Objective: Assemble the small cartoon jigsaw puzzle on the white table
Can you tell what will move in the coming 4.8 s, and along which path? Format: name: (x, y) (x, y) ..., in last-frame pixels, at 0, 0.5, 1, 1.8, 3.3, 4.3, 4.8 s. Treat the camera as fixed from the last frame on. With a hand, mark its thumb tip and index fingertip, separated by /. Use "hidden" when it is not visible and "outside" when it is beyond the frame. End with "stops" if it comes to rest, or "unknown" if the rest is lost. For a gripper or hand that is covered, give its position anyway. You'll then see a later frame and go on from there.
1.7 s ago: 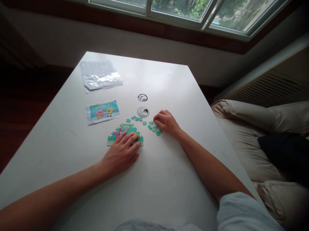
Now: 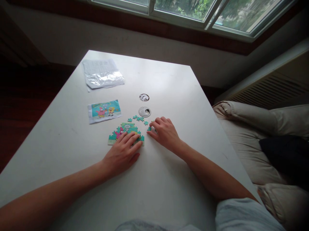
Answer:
small green puzzle piece: (149, 129) (147, 131) (147, 130) (145, 130) stops
right hand: (148, 132)/(151, 128) (148, 133)/(146, 130) (150, 131)/(148, 127) (168, 132)/(167, 131) (152, 133)/(149, 132) (148, 135)/(149, 132) (147, 134)/(146, 132)

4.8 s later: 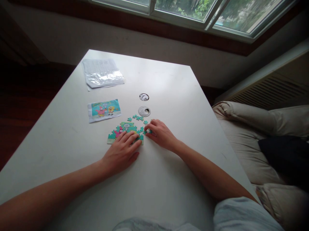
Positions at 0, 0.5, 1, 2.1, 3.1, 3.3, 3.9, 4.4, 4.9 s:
small green puzzle piece: hidden hidden hidden (149, 135) (146, 128) (146, 128) (147, 129) (146, 130) (141, 134)
right hand: (146, 134)/(145, 132) (143, 135)/(144, 135) (142, 134)/(142, 134) (151, 129)/(151, 129) (147, 130)/(147, 128) (147, 130)/(146, 126) (147, 131)/(146, 126) (147, 131)/(148, 131) (142, 133)/(143, 133)

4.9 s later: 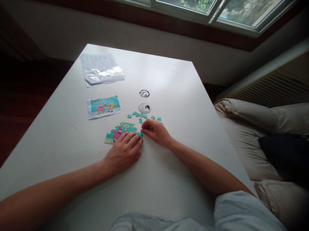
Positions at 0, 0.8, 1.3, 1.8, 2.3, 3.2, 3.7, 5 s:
small turquoise puzzle piece: (159, 119) (159, 119) (159, 119) (159, 119) (159, 119) (159, 119) (160, 118) (145, 132)
left hand: (139, 151)/(143, 142) (139, 151)/(143, 142) (138, 151)/(142, 144) (138, 151)/(142, 143) (140, 154)/(143, 147) (138, 152)/(143, 146) (137, 149)/(141, 142) (141, 155)/(145, 149)
right hand: (143, 131)/(144, 130) (142, 130)/(144, 130) (156, 116)/(156, 119) (154, 117)/(154, 119) (146, 126)/(140, 121) (164, 113)/(160, 113) (162, 119)/(159, 117) (146, 132)/(146, 133)

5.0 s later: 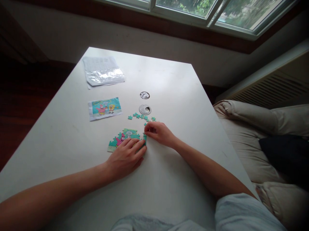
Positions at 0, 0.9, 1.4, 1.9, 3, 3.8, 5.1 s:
partly assembled cartoon puzzle: (127, 141) (127, 141) (126, 140) (126, 140) (121, 139) (118, 135) (121, 135)
small turquoise puzzle piece: (130, 117) (130, 117) (130, 117) (130, 117) (130, 117) (135, 123) (137, 129)
left hand: (141, 156)/(145, 150) (141, 156)/(145, 150) (140, 155)/(144, 148) (141, 154)/(144, 148) (137, 150)/(140, 143) (135, 148)/(136, 142) (137, 149)/(139, 143)
right hand: (146, 133)/(147, 134) (151, 124)/(150, 124) (146, 131)/(145, 131) (145, 133)/(146, 132) (150, 127)/(147, 128) (136, 124)/(135, 121) (139, 127)/(137, 128)

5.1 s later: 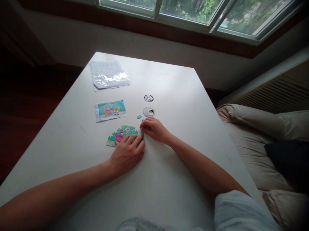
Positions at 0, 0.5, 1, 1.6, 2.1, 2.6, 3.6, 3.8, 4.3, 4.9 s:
partly assembled cartoon puzzle: (125, 137) (125, 137) (129, 139) stops
left hand: (141, 150)/(143, 144) (141, 150)/(143, 144) (144, 154)/(148, 144) (145, 156)/(149, 148) (146, 161)/(151, 156) stops
right hand: (143, 129)/(141, 130) (143, 128)/(144, 128) (148, 119)/(144, 116) (148, 121)/(141, 121) (147, 122)/(142, 122) (145, 123)/(142, 122) (144, 124)/(143, 123) (144, 125)/(143, 123) (143, 125)/(143, 123) (143, 127)/(141, 124)

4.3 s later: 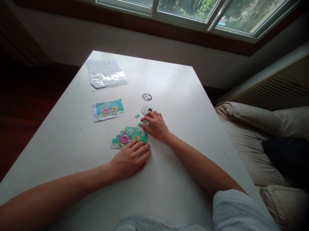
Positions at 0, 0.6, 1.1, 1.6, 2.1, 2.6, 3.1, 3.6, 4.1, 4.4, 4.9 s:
small turquoise puzzle piece: (140, 124) (139, 125) (139, 125) (140, 126) (139, 131) (141, 131) (141, 131) (141, 131) hidden hidden hidden
left hand: (145, 161)/(150, 154) (145, 161)/(150, 155) (145, 161)/(150, 155) (145, 161)/(150, 155) (144, 158)/(148, 151) (144, 158)/(148, 151) (144, 158)/(148, 151) (141, 152)/(146, 146) (141, 151)/(144, 141) (141, 153)/(145, 144) (143, 156)/(148, 148)
right hand: (142, 125)/(142, 122) (142, 127)/(140, 124) (143, 125)/(140, 124) (141, 128)/(141, 125) (142, 130)/(140, 131) (142, 129)/(141, 130) (141, 129)/(141, 129) (151, 117)/(150, 118) (150, 118)/(149, 118) (148, 118)/(147, 118) (145, 119)/(139, 119)

